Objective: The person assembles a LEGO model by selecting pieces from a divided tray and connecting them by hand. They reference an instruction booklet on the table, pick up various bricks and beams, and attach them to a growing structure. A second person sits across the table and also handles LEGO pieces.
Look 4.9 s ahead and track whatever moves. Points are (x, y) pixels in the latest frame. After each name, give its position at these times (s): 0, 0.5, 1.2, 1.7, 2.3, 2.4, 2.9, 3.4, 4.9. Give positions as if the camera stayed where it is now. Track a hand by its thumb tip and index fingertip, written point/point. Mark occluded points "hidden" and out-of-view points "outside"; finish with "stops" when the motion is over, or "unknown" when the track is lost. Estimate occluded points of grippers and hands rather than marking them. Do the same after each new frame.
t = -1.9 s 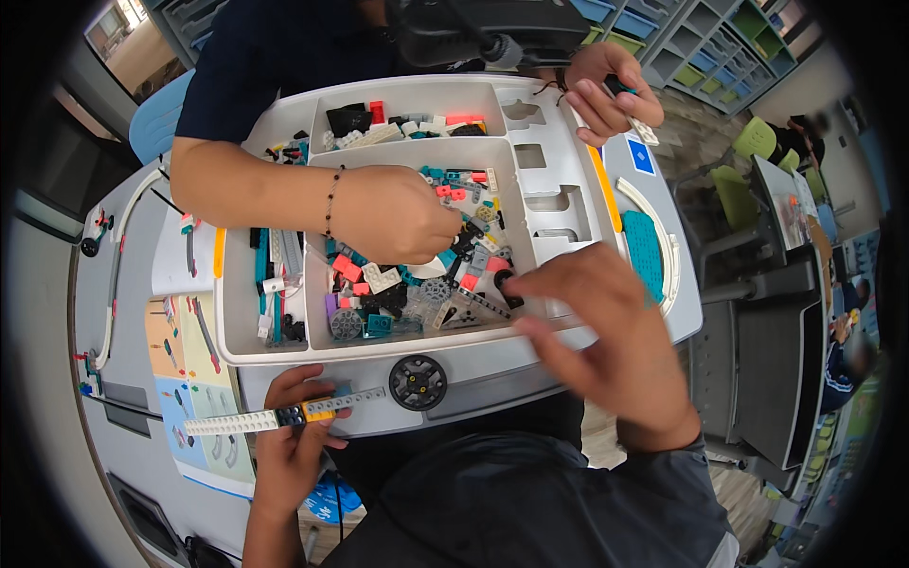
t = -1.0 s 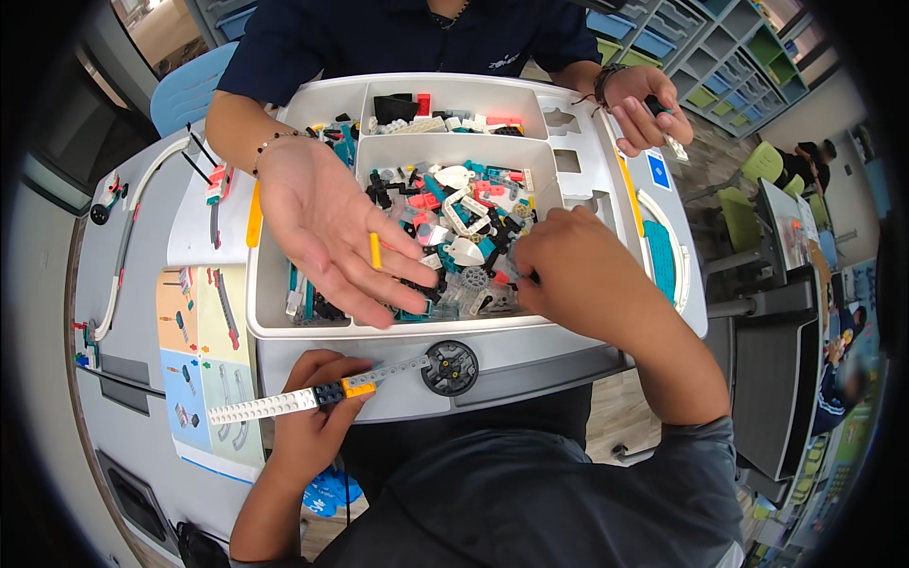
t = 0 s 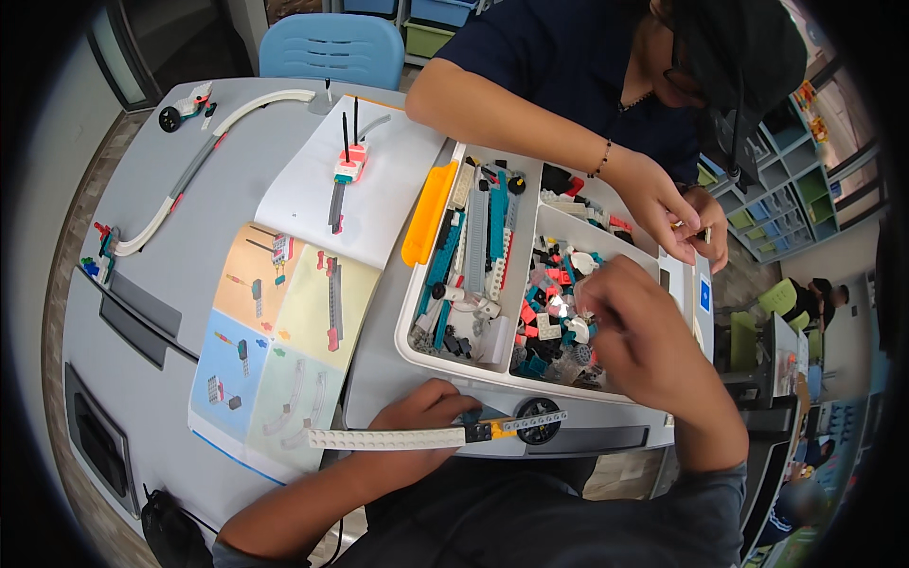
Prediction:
LEGO model with long white plate and black and yellow bricks: (477, 432) (485, 439) (484, 454) (482, 459) (477, 459) (477, 458) (480, 454) (464, 450) (429, 426)
short gray LEGO beam with holes: hidden hidden hidden hidden hidden hidden hidden (671, 282) (663, 380)
long gray LEGO plate: (477, 239) (473, 261) (526, 236) (507, 246) (505, 229) (509, 229) stops
left hand: (461, 439)/(478, 405) (456, 443)/(475, 409) (468, 445)/(475, 416) (467, 445)/(475, 415) (466, 446)/(473, 418) (461, 451)/(474, 419) (461, 446)/(477, 418) (452, 450)/(474, 416) (458, 432)/(456, 410)
right hand: (589, 335)/(582, 302) (493, 240)/(477, 226) (540, 220)/(526, 216) (523, 206)/(516, 203) (537, 175)/(528, 171) (532, 177)/(520, 173) (525, 181)/(519, 181) (656, 294)/(633, 255) (666, 389)/(663, 358)

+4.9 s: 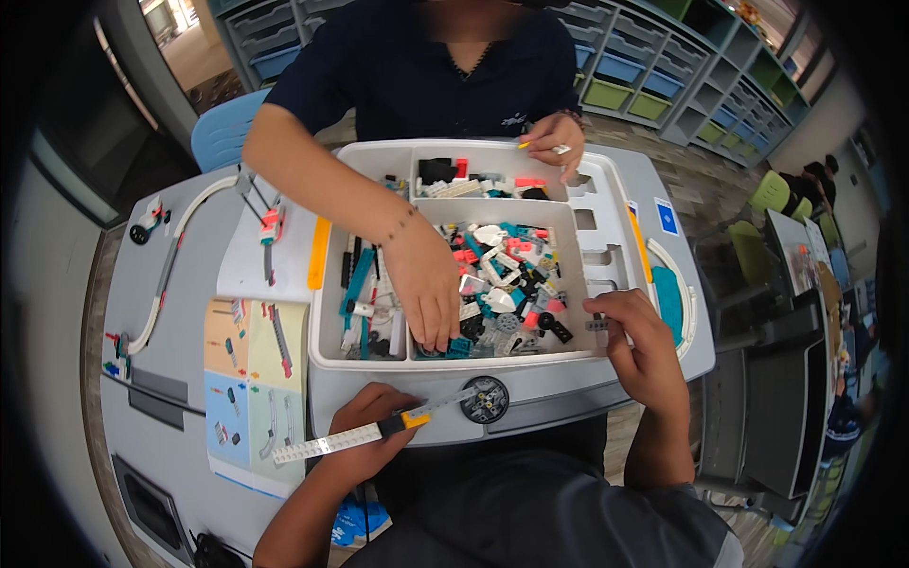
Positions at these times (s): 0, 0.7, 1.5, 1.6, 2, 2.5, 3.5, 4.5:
LEGO model with long white plate and black and yellow bricks: (391, 425) (375, 437) (363, 445) (371, 445) (409, 440) (407, 439) (427, 422) (422, 417)
short gray LEGO beam with holes: (602, 325) (602, 321) (602, 319) (597, 342) hidden hidden hidden (529, 366)
left hand: (420, 425)/(412, 405) (414, 428)/(405, 409) (409, 432)/(402, 408) (412, 431)/(405, 407) (424, 441)/(426, 406) (419, 438)/(421, 406) (426, 429)/(430, 400) (427, 428)/(422, 406)
right hand: (617, 334)/(591, 303) (608, 331)/(607, 301) (609, 336)/(605, 321) (597, 340)/(589, 330) (468, 333)/(460, 328) (472, 322)/(477, 316) (402, 202)/(407, 196) (541, 350)/(504, 343)

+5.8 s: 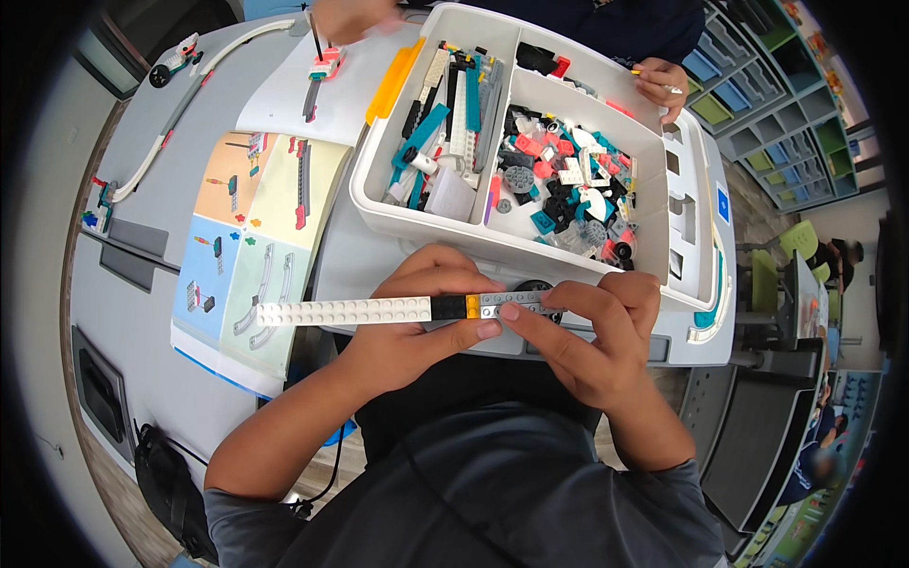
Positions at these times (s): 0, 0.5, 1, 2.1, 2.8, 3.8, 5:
LEGO model with long white plate and black and yellow bricks: (447, 307) (450, 305) (456, 306) (490, 304) (473, 284) (411, 278) (426, 290)
short gray LEGO beam with holes: (511, 311) (513, 308) (498, 310) (552, 310) (535, 301) (481, 278) (499, 293)
left hand: (490, 335)/(494, 292) (490, 331)/(496, 290) (490, 329)/(494, 292) (471, 332)/(470, 300) (456, 326)/(465, 280) (448, 317)/(429, 280) (454, 318)/(443, 292)
right hand: (533, 341)/(513, 309) (525, 340)/(500, 316) (519, 335)/(503, 307) (646, 334)/(650, 295) (569, 359)/(583, 305) (672, 315)/(686, 288) (681, 268)/(644, 253)

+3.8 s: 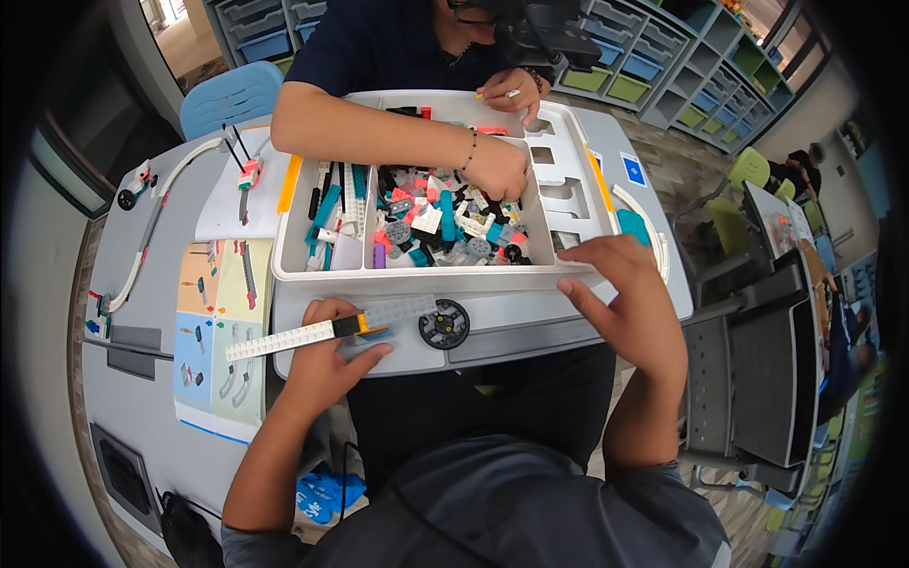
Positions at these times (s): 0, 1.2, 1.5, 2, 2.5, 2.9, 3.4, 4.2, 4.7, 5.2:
LEGO model with long white plate and black and yellow bricks: (345, 327) (349, 328) (352, 325) (351, 325) (356, 325) (368, 326) (381, 326) stops
white U-shaped LEGO frame: hidden (475, 227) (467, 247) (387, 302) (366, 318) (391, 317) (393, 316) (406, 310) (409, 304) (398, 314)
left hand: (383, 351)/(360, 325) (386, 350)/(373, 331) (397, 347)/(377, 316) (403, 342)/(390, 299) (398, 342)/(388, 303) (402, 339)/(386, 307) (404, 342)/(386, 308) (403, 336)/(385, 309) (403, 338)/(389, 311) (406, 338)/(393, 309)
right hand: (565, 288)/(572, 259) (521, 241)/(482, 243) (497, 257)/(488, 258) (417, 314)/(395, 260) (383, 302)/(376, 272) (386, 300)/(394, 286) (377, 293)/(388, 296) (394, 283)/(399, 290) (392, 281)/(397, 289) (383, 289)/(390, 292)

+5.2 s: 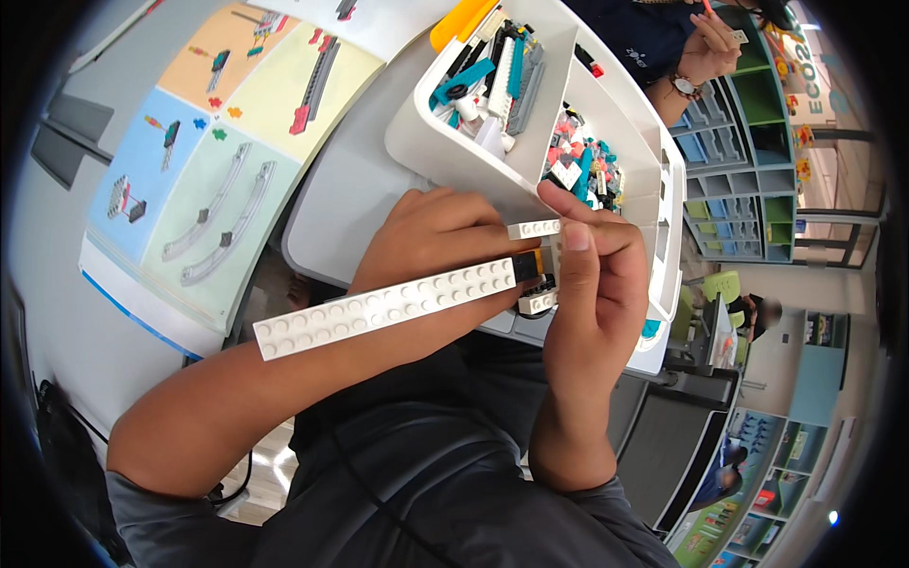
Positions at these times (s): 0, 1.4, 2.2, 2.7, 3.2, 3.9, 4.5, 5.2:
LEGO model with long white plate and black and yellow bricks: (524, 266) (526, 256) (525, 257) (525, 257) (525, 257) (525, 257) (525, 257) (520, 229)
short gray LEGO beam with holes: hidden (514, 292) (577, 315) (577, 315) (577, 315) (577, 315) hidden hidden
white U-shaped LEGO frame: (547, 266) (550, 268) (548, 272) (548, 272) (548, 272) (548, 272) (548, 272) (544, 238)
small white LEGO plate: hidden hidden hidden (652, 223) (561, 223) (618, 209) (571, 284) (557, 281)
left hand: (509, 289)/(529, 253) (388, 299)/(386, 208) (411, 404)/(396, 386) (424, 417)/(411, 396) (439, 416)/(423, 396) (444, 414)/(424, 398) (485, 350)/(443, 362) (476, 305)/(460, 258)
right hand: (559, 230)/(560, 238) (683, 321)/(690, 310) (580, 186)/(591, 185) (640, 233)/(651, 214) (568, 251)/(590, 238) (622, 248)/(644, 200) (576, 309)/(599, 287) (567, 317)/(582, 274)

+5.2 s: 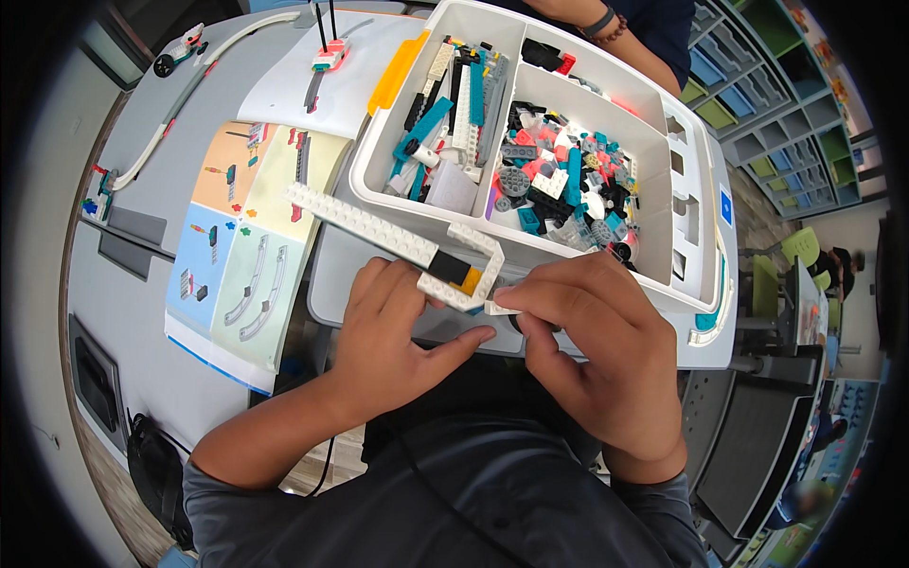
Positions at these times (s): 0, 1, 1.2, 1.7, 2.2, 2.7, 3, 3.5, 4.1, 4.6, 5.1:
LEGO model with long white plate and black and yellow bricks: (449, 268) (486, 251) (481, 262) (450, 265) (390, 282) (389, 297) (386, 300) (383, 306) (406, 305) stops
short gray LEGO beam with holes: hidden (557, 266) (555, 286) (538, 279) (474, 324) (475, 331) (468, 334) (470, 325) (489, 330) (490, 336) (491, 340)
white U-shaped LEGO frame: (473, 271) (509, 241) (505, 262) (475, 264) (408, 287) (408, 303) (405, 307) (403, 309) (427, 311) stops
small white LEGO plate: (501, 307) (529, 337) (511, 335) (502, 316) (502, 319) (494, 320) (487, 322) (470, 300) hidden hidden hidden
left hand: (475, 331)/(442, 293) (471, 309)/(462, 279) (466, 311)/(459, 284) (460, 297)/(453, 268) (398, 317)/(400, 287) (396, 320)/(405, 296) (387, 320)/(405, 294) (399, 325)/(404, 297) (413, 327)/(409, 296) (412, 335)/(415, 296) (409, 332)/(406, 289)
right hand: (530, 338)/(515, 298) (549, 355)/(547, 330) (529, 351)/(529, 335) (513, 336)/(517, 324) (512, 336)/(517, 323) (504, 340)/(510, 325) (499, 346)/(504, 328) (485, 329)/(485, 299) (443, 336)/(446, 301) (446, 339)/(451, 303) (447, 344)/(453, 304)

